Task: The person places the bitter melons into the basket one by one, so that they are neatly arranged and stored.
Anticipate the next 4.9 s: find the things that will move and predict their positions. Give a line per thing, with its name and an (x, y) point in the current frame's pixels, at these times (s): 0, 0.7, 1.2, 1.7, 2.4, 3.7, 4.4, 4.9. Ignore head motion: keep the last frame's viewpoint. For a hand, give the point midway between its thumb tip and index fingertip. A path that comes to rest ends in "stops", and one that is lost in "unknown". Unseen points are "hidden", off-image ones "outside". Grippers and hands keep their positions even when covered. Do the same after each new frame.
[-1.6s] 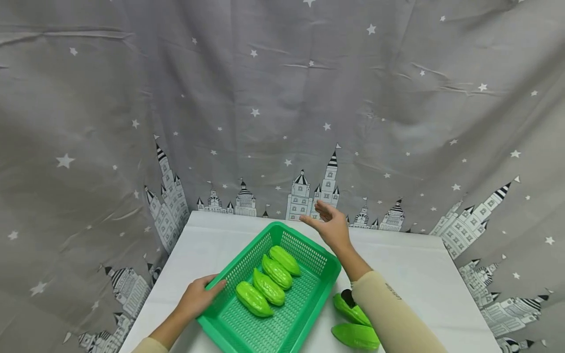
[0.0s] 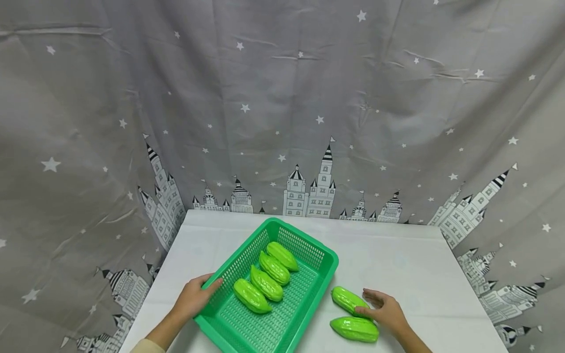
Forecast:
green bitter melon: (351, 303) (350, 295) (359, 272) (363, 251) (344, 242) (298, 285) stops
right hand: (348, 297) (344, 295) (352, 271) (357, 250) (338, 243) (290, 282) (295, 285) (285, 255)

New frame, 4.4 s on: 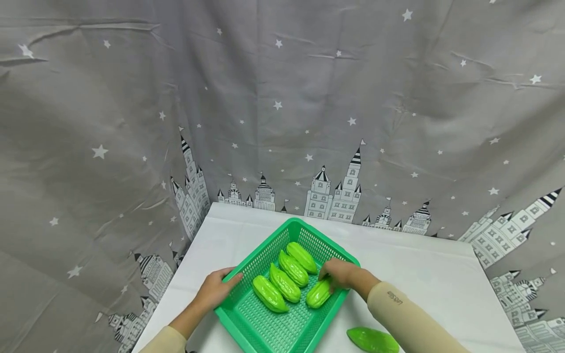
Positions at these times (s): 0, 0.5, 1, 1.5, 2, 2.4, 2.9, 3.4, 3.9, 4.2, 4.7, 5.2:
green bitter melon: (373, 341) (373, 341) (373, 341) (373, 341) (373, 341) (373, 341) (373, 341) (373, 340) (377, 282) (349, 267) (310, 285) (295, 312)
right hand: (314, 287) (306, 256) (313, 250) (347, 255) (387, 276) (389, 296) (374, 332) (369, 340) (373, 283) (346, 267) (307, 282) (291, 308)

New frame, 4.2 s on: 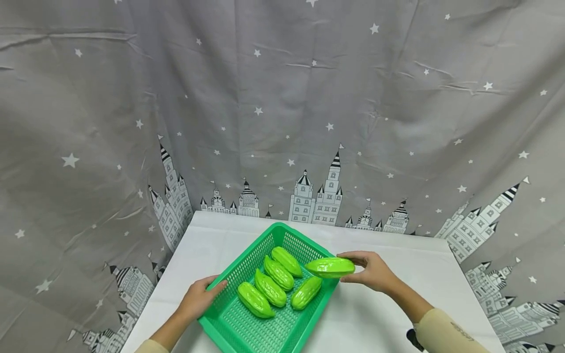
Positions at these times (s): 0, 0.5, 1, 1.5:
green bitter melon: (331, 267) (294, 288) (280, 316) (276, 337)
right hand: (329, 268) (292, 284) (276, 312) (274, 329)

